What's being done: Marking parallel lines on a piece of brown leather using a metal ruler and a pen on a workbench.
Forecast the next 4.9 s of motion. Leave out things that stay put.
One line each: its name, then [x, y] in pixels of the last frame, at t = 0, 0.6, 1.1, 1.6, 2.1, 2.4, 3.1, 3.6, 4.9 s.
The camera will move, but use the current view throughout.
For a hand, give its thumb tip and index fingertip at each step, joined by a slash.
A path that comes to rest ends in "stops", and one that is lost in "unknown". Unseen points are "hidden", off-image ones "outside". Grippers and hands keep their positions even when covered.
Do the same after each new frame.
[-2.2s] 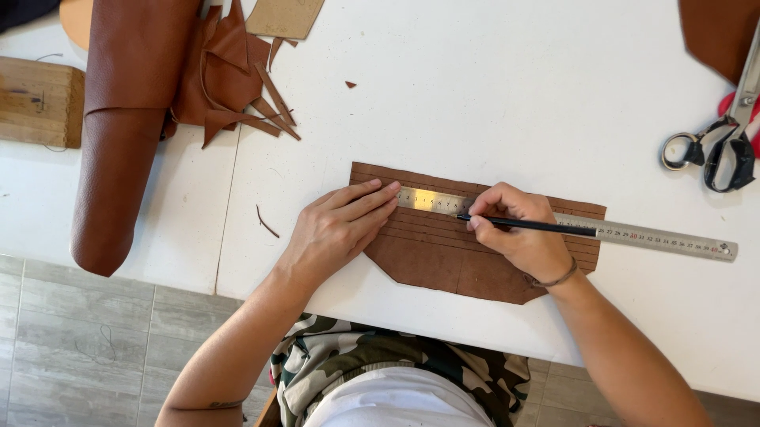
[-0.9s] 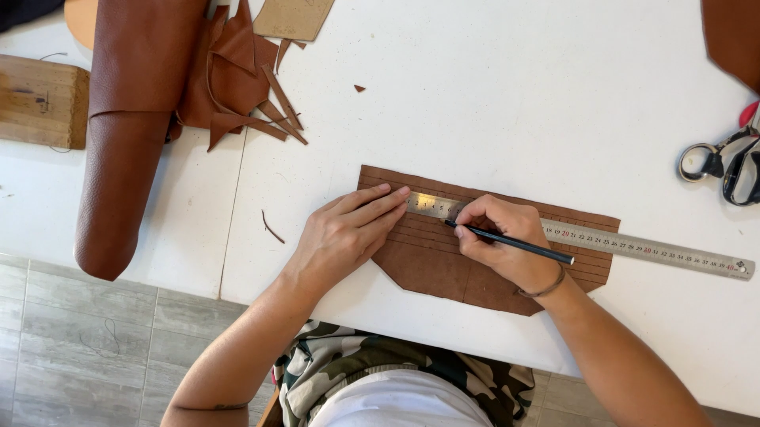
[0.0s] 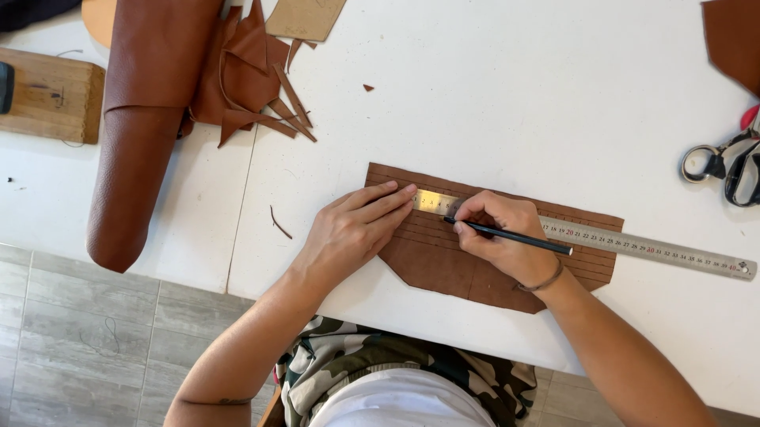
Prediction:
black pen: [508, 235] [519, 220] [497, 235] [496, 234] [502, 225] [487, 232] [481, 225] stops
left hand: [397, 216]/[414, 205] [397, 216]/[413, 207] [396, 216]/[412, 207] [397, 215]/[409, 209] [397, 216]/[408, 210] [397, 215]/[408, 208] [397, 216]/[406, 211] stops
right hand: [459, 222]/[458, 217] [465, 217]/[464, 211] [450, 222]/[450, 218] [448, 219]/[450, 215] [450, 218]/[449, 212] [441, 219]/[441, 215] [431, 219]/[434, 213] stops

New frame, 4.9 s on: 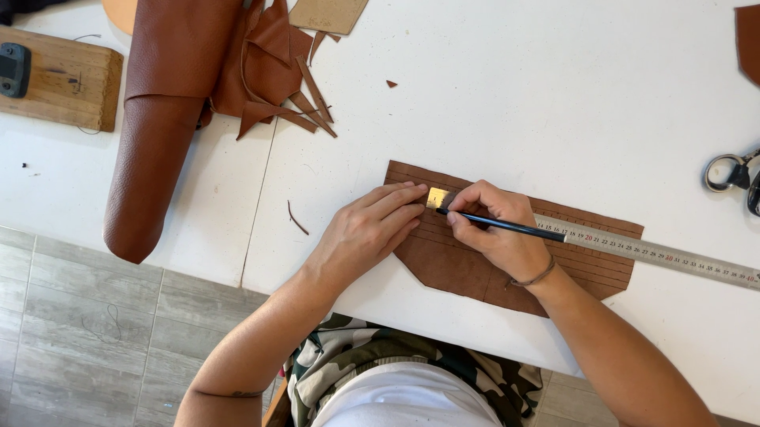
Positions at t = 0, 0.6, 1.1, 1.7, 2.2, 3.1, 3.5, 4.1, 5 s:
metal ruler: [591, 238] [591, 238] [591, 238] [591, 238] [589, 241] [581, 265] stops
black pen: [500, 224] [495, 225] [496, 193] [492, 192] [620, 248] [623, 304] stops
left hand: [417, 216]/[422, 211] [416, 217]/[415, 215] [407, 221]/[425, 209] [408, 221]/[426, 211] [431, 237]/[433, 209] [440, 274]/[460, 269] [470, 273]/[474, 258] [471, 273]/[476, 253] [472, 271]/[476, 251]
right hand: [452, 216]/[454, 210] [446, 218]/[447, 211] [446, 189]/[449, 183] [445, 190]/[448, 182] [589, 211]/[569, 185] [582, 277]/[607, 263] [582, 274]/[606, 265] [589, 272]/[596, 266] [590, 271]/[602, 263]

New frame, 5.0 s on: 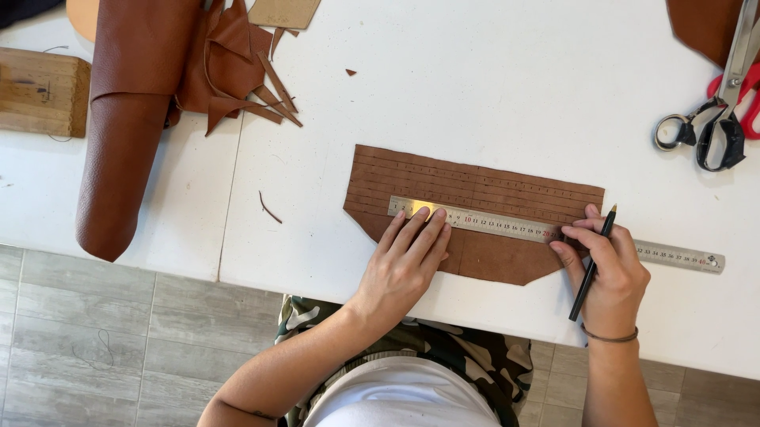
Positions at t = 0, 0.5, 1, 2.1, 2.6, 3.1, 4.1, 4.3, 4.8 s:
metal ruler: [555, 234] [556, 227] [558, 218] stops
black pen: [593, 263] [596, 254] [588, 247] [587, 248] [588, 247] [631, 251] [633, 249] [624, 253] [619, 251]
left hand: [445, 246]/[447, 226] [448, 248]/[449, 217] [450, 250]/[451, 208] [450, 251]/[455, 222] stops
right hand: [559, 238]/[569, 228] [559, 231]/[575, 221] [560, 218]/[565, 215] [565, 217]/[566, 215] [571, 216]/[567, 213] [579, 231]/[606, 223] [581, 229]/[616, 222] [584, 227]/[603, 227] [587, 222]/[596, 225]

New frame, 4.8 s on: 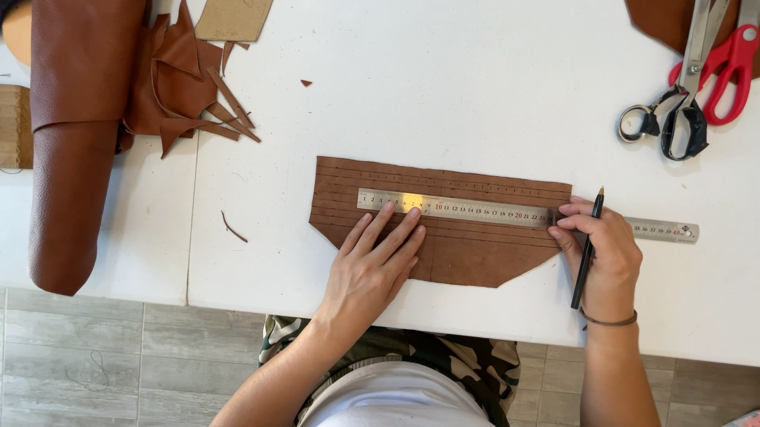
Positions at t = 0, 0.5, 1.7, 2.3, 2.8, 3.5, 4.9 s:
black pen: [588, 248] [584, 247] [582, 240] [426, 179] [427, 178] [435, 184] [446, 181]
right hand: [556, 220]/[564, 224] [562, 219]/[562, 224] [540, 217]/[516, 198] [381, 190]/[379, 183] [384, 189]/[380, 180] [391, 191]/[389, 183] [403, 190]/[399, 182]

